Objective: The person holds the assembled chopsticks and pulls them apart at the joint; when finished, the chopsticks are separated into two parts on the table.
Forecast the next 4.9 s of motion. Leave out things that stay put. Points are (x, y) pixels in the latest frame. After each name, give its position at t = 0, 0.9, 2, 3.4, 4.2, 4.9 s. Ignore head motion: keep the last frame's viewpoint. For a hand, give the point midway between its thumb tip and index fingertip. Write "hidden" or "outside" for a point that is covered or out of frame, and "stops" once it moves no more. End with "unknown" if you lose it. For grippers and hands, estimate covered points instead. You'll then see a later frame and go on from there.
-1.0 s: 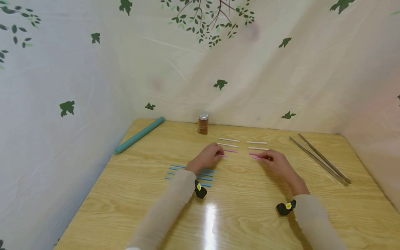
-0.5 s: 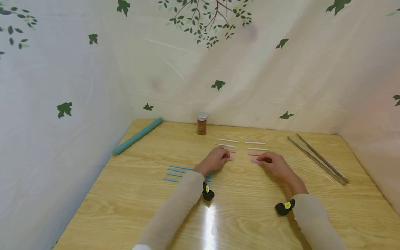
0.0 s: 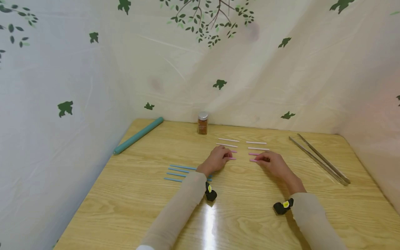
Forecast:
blue chopstick half, tapered: (181, 167) (181, 167) (181, 167) (182, 167) (192, 162) (196, 161)
blue chopstick half, thick: (205, 171) (205, 171) (205, 171) (202, 169) (211, 163) (214, 162)
left hand: (232, 158) (232, 157) (179, 156) (177, 164) (196, 162) (202, 162)
right hand: (257, 161) (256, 159) (214, 161) (209, 171) (213, 163) (207, 164)

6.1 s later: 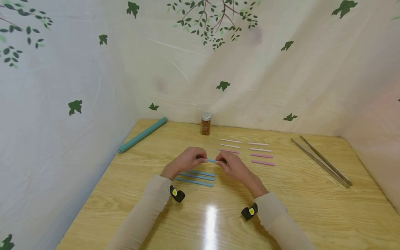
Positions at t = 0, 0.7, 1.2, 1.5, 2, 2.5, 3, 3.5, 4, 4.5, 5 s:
blue chopstick half, tapered: (201, 160) (203, 161) (179, 149) (190, 153) (210, 155) (222, 160) (226, 164) (228, 165) stops
blue chopstick half, thick: (219, 162) (221, 162) (248, 159) (252, 162) (263, 163) (268, 167) (266, 170) stops
left hand: (207, 162) (211, 162) (188, 151) (198, 154) (215, 157) (225, 160) (230, 164) (232, 165) (233, 164) (231, 162) (205, 155)
right hand: (216, 163) (215, 163) (243, 160) (247, 162) (261, 163) (266, 166) (263, 169) (262, 170) (262, 169) (262, 168) (249, 161)

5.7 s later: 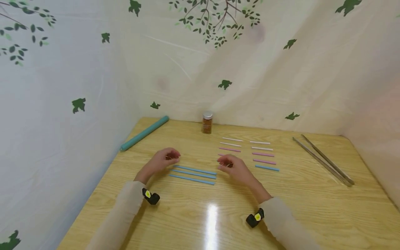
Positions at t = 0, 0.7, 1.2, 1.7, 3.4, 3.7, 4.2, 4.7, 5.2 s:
blue chopstick half, tapered: (185, 168) (185, 168) (185, 166) (192, 163) hidden (175, 154) (199, 158) (221, 164) (227, 169)
blue chopstick half, thick: (206, 172) (205, 171) (205, 170) (212, 165) (246, 159) (254, 160) (267, 166) (270, 172) (269, 175)
left hand: (180, 158) (182, 166) (183, 163) (196, 163) unknown
right hand: (219, 164) (212, 172) (213, 172) (216, 166) (239, 159) (249, 159) (264, 165) (267, 172) (266, 174)

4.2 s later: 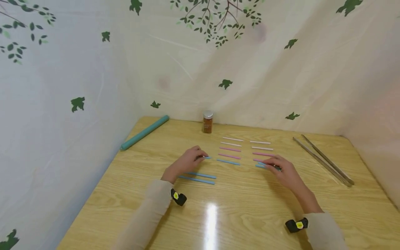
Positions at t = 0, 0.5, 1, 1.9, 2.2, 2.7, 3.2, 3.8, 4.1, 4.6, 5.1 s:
blue chopstick half, tapered: (201, 158) (223, 164) (228, 169) (230, 169) stops
blue chopstick half, thick: (269, 166) (272, 172) (272, 174) stops
blue chopstick half, tapered: (191, 174) (191, 174) (191, 174) (191, 174) (191, 174) (191, 174) (191, 174) (189, 174) (189, 174) (194, 168) (201, 167)
blue chopstick half, thick: (205, 176) (205, 176) (205, 176) (205, 176) (205, 176) (205, 176) (205, 176) (205, 176) (205, 176) (210, 169) (215, 168)
left hand: (206, 158) (226, 164) (231, 168) (232, 168) (226, 166) (196, 159) (182, 166) (183, 172) (183, 170) (192, 168) (199, 168)
right hand: (264, 165) (267, 172) (266, 174) (266, 174) (263, 170) (240, 164) (216, 168) (208, 178) (209, 177) (213, 169) (210, 167)

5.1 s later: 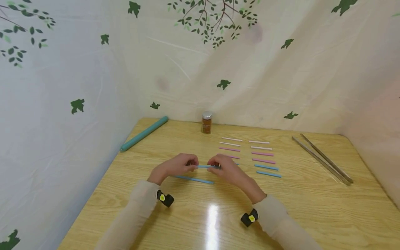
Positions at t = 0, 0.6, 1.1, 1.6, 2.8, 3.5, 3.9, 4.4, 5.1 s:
blue chopstick half, tapered: (196, 166) (196, 166) (197, 167) hidden (210, 170) (223, 176) stops
blue chopstick half, thick: (214, 167) (213, 168) (216, 169) (246, 160) (275, 177) (270, 182) stops
right hand: (208, 167) (207, 169) (211, 170) (240, 161) (270, 177) (266, 182) (266, 182) (265, 182) (261, 178)

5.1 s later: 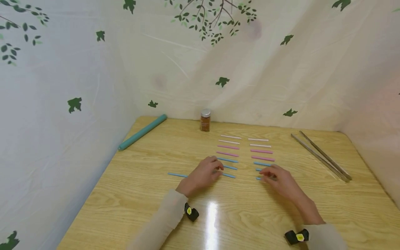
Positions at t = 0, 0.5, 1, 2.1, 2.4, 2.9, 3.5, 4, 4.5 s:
blue chopstick half, tapered: (178, 175) (178, 175) (178, 175) (181, 176) (189, 172) (194, 171) (180, 162) (201, 173) (220, 181)
blue chopstick half, thick: (202, 180) (202, 180) (202, 180) (206, 179) (212, 173) (215, 173) (240, 171) (261, 178) (273, 186)
left hand: (223, 172) (199, 165) (179, 171) (188, 176) (196, 173) (205, 173) (189, 165) (207, 174) (223, 180)
right hand: (260, 176) (232, 170) (206, 177) (206, 179) (209, 173) (209, 175) (231, 172) (253, 177) (267, 184)

